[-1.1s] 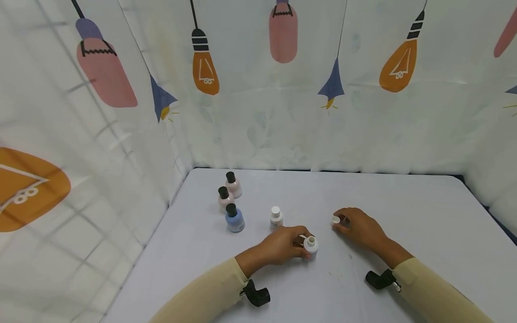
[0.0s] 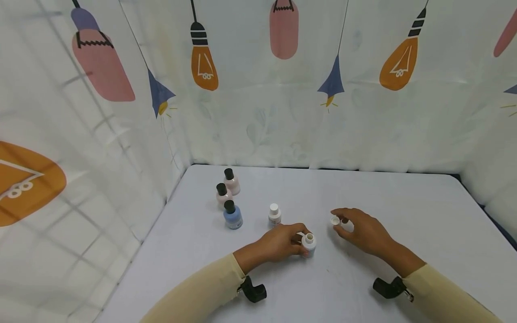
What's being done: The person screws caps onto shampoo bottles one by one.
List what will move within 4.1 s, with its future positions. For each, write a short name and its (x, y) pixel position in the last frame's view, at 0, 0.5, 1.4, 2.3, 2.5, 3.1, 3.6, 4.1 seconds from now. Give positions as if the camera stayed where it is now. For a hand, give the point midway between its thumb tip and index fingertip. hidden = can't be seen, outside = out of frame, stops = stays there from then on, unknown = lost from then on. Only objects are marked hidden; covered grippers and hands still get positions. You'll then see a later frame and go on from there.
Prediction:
white bottle cap: (334, 220) (334, 223) (333, 223) (329, 226) (328, 226) (324, 227) (322, 227) (315, 233)
right hand: (328, 224) (329, 228) (328, 229) (323, 232) (321, 231) (322, 231) (317, 233) (312, 238)

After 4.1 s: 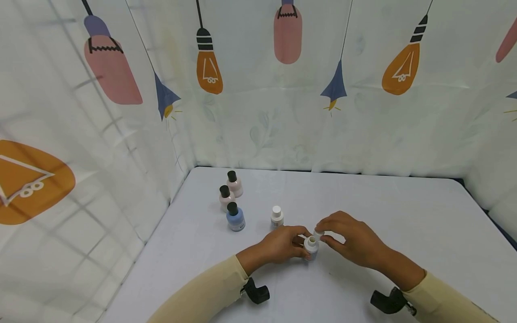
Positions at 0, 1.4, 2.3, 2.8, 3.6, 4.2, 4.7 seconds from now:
right hand: (314, 240) (307, 248) (309, 247) (307, 248) (306, 241) stops

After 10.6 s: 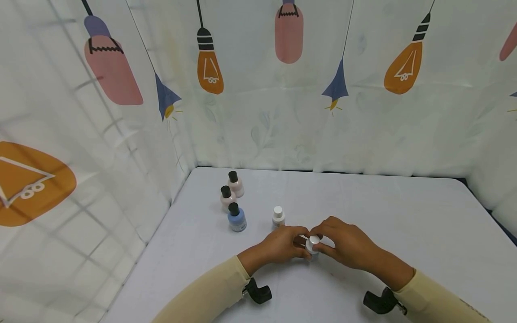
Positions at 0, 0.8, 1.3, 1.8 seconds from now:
small white shampoo bottle: (313, 249) (314, 241) (319, 232) (321, 230)
white bottle cap: (314, 240) (314, 228) (321, 221) (324, 218)
left hand: (306, 253) (308, 241) (314, 231) (317, 228)
right hand: (305, 247) (316, 239) (324, 230) (328, 229)

